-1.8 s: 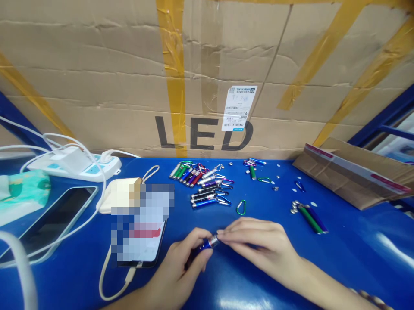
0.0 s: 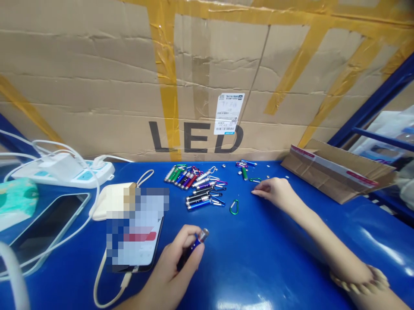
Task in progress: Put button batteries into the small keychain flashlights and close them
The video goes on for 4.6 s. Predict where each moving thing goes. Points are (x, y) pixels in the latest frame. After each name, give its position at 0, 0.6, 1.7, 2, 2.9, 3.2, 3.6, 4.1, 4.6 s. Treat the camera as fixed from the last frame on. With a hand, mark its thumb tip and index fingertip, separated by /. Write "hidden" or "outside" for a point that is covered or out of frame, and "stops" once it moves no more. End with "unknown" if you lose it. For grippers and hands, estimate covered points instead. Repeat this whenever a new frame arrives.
blue keychain flashlight body: (197, 242) (201, 243) (204, 250) (199, 244) (198, 245) (199, 245) (197, 246) (182, 242) (189, 245)
silver button battery: (254, 192) (215, 234) (215, 242) hidden hidden hidden hidden hidden hidden
blue flashlight end cap with clip: (287, 184) (287, 184) (287, 184) (287, 184) (287, 184) (287, 184) (281, 182) (204, 211) hidden
left hand: (204, 241)/(207, 245) (206, 246)/(211, 243) (205, 254)/(213, 255) (204, 245)/(206, 247) (205, 246)/(204, 247) (206, 245)/(205, 247) (205, 245)/(206, 247) (201, 239)/(189, 249) (208, 244)/(200, 252)
right hand: (253, 191)/(254, 193) (215, 236)/(213, 236) (212, 243)/(224, 267) (225, 210)/(227, 219) (302, 174)/(298, 168) (287, 183)/(287, 178) (286, 186)/(278, 181) (232, 211)/(226, 211) (209, 251)/(215, 256)

